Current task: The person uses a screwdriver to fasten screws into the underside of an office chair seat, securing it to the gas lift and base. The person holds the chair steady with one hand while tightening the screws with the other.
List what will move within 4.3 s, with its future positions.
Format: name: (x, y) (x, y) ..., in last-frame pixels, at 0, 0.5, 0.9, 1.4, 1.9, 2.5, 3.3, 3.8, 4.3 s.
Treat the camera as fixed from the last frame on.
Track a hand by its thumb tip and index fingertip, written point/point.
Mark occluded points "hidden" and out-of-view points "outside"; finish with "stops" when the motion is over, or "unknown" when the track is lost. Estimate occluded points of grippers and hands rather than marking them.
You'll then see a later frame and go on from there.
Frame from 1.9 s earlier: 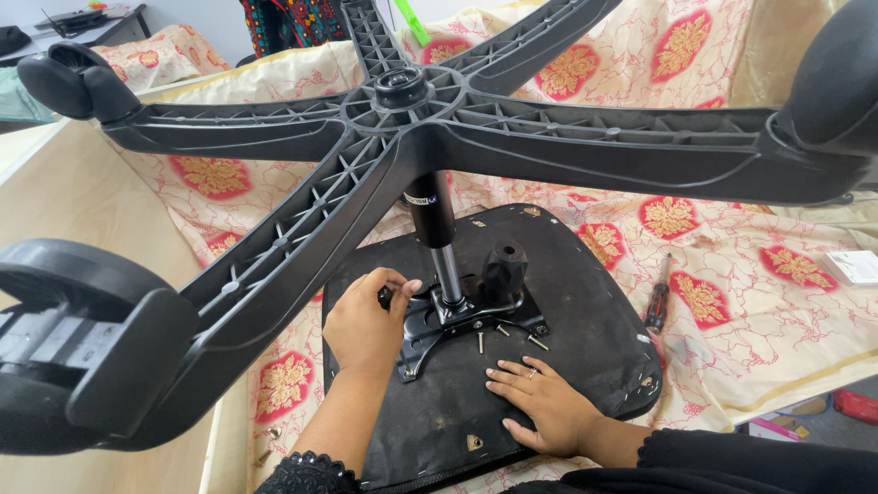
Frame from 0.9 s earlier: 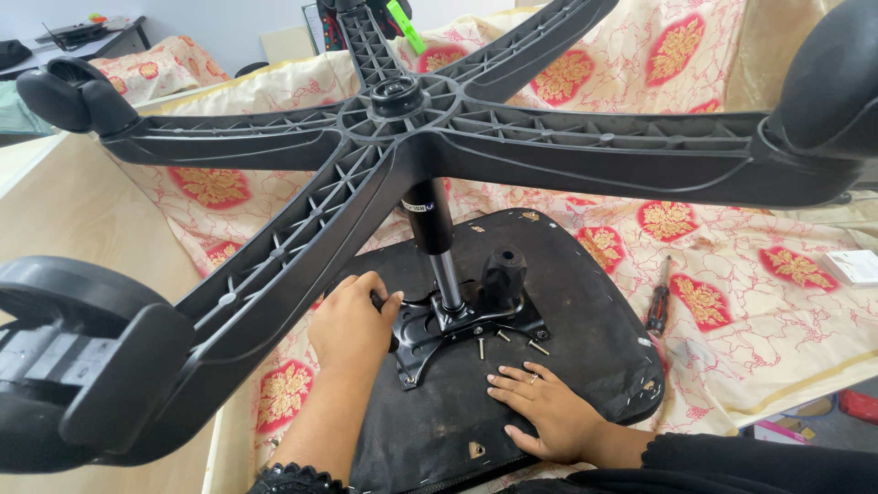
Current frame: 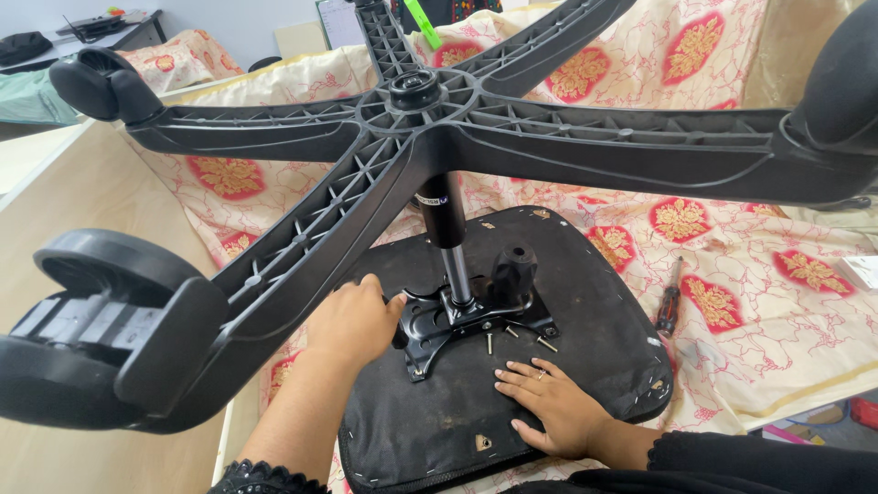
black-handled screwdriver: (397, 332) (404, 312) (401, 312) (400, 309) (402, 335) (414, 335) (418, 307) (403, 303) (413, 308)
left hand: (401, 300)/(373, 298) (421, 309)/(387, 303) (439, 304)/(410, 313) (420, 313)/(409, 298) (417, 300)/(390, 307) (415, 335)/(405, 315) (432, 305)/(423, 299) (416, 297)/(391, 297) (424, 312)/(418, 294)

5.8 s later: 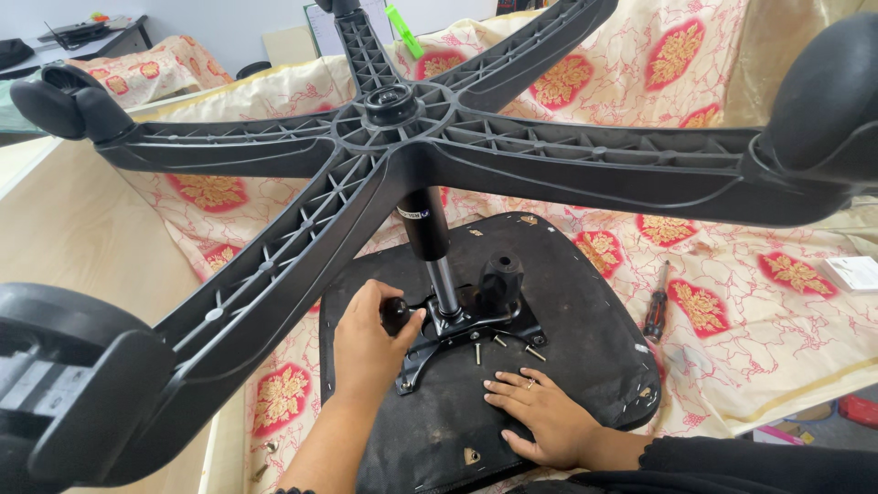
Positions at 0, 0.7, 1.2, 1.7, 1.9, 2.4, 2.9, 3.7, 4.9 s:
black-handled screwdriver: (395, 318) (380, 304) (387, 334) (380, 317) (392, 315) (376, 324) (376, 335) (363, 361) (359, 375)
left hand: (422, 310)/(395, 299) (393, 283)/(384, 291) (417, 326)/(387, 324) (389, 318)/(377, 302) (395, 323)/(388, 295) (411, 308)/(372, 317) (395, 317)/(385, 314) (390, 361)/(366, 350) (379, 369)/(349, 354)

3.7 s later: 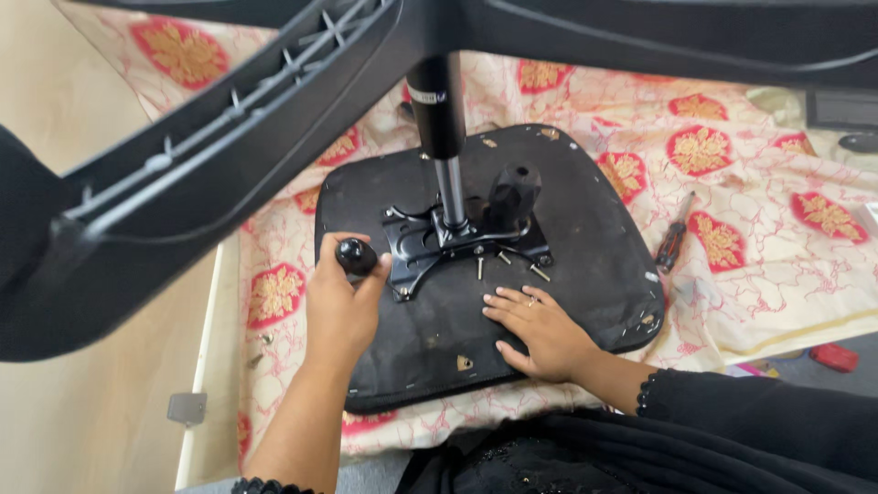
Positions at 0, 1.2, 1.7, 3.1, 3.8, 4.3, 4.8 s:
black-handled screwdriver: (358, 261) (354, 272) (350, 275) (386, 218) (386, 227) (374, 241) (373, 244)
left hand: (387, 263)/(362, 250) (376, 269)/(343, 250) (381, 258)/(327, 268) (411, 206)/(384, 196) (395, 207)/(387, 193) (380, 202)/(361, 209) (390, 202)/(365, 218)

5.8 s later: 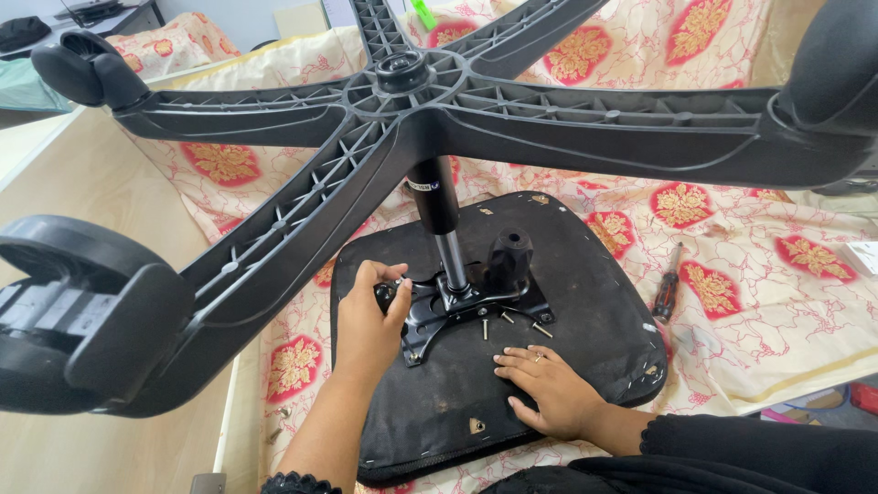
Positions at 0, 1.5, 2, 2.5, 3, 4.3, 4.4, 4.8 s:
black-handled screwdriver: (387, 298) (396, 290) (412, 284) (402, 288) (414, 289) (395, 322) (391, 325) (389, 314)
left hand: (409, 280)/(393, 279) (428, 274)/(405, 283) (419, 287)/(419, 251) (422, 280)/(403, 271) (432, 295)/(418, 271) (385, 320)/(382, 294) (399, 307)/(367, 290) (391, 314)/(374, 280)

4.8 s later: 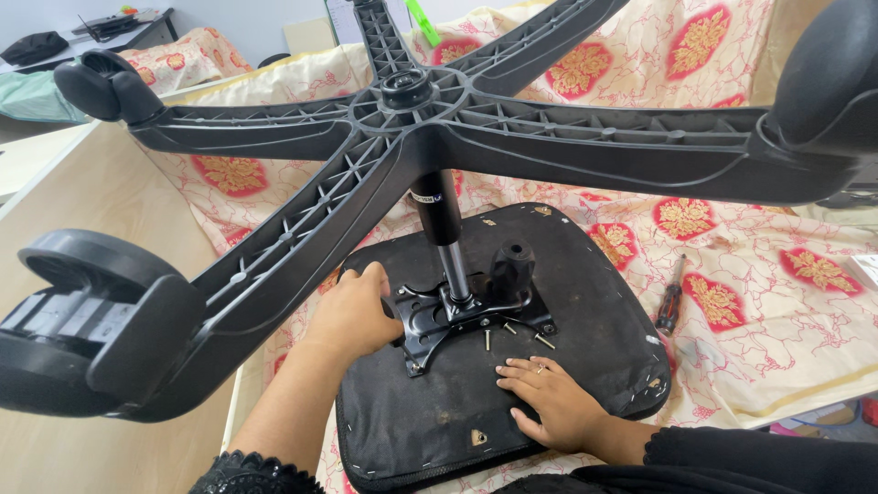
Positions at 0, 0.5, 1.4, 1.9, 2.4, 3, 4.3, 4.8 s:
black-handled screwdriver: (392, 324) (382, 334) (388, 327) (383, 316) (387, 318) (396, 304) (402, 298) (389, 298)
left hand: (395, 323)/(379, 290) (389, 310)/(360, 302) (400, 302)/(383, 302) (384, 307)/(381, 281) (396, 290)/(379, 289) (403, 312)/(399, 280) (412, 293)/(409, 280) (413, 278)/(392, 290)

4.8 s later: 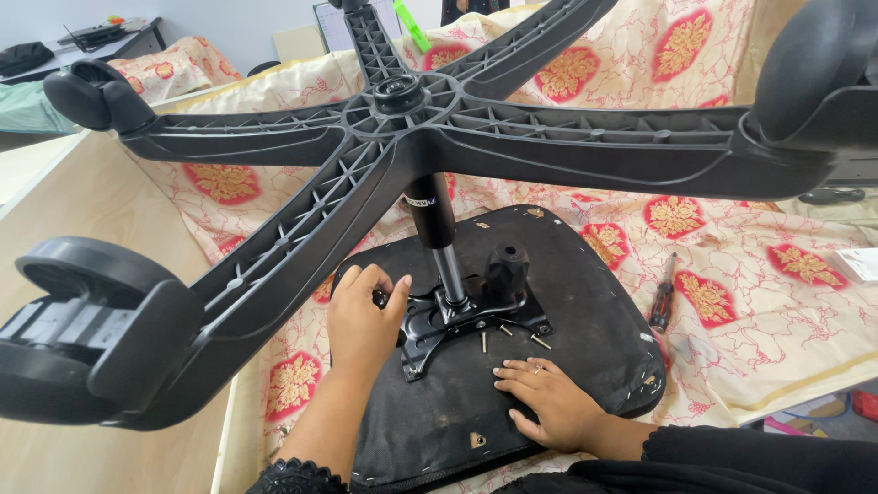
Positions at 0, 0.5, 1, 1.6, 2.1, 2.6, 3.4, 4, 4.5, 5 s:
black-handled screwdriver: (383, 302) (400, 279) (398, 301) (402, 304) (380, 303) (341, 370) (394, 449) (422, 445) (435, 448) (432, 446)
left hand: (407, 281)/(386, 293) (406, 282)/(408, 275) (427, 302)/(394, 297) (390, 277)/(402, 265) (413, 285)/(379, 298) (311, 343)/(306, 354) (345, 470)/(353, 478) (368, 426)/(373, 446) (379, 420)/(384, 442) (375, 415)/(381, 437)
right hand: (514, 415)/(500, 386) (512, 416)/(498, 387) (511, 416)/(497, 387) (511, 417)/(496, 386) (511, 417)/(497, 388) (508, 411)/(496, 384) (412, 379)/(412, 366) (415, 374)/(408, 378) (405, 377)/(405, 378) (412, 373)/(410, 376)

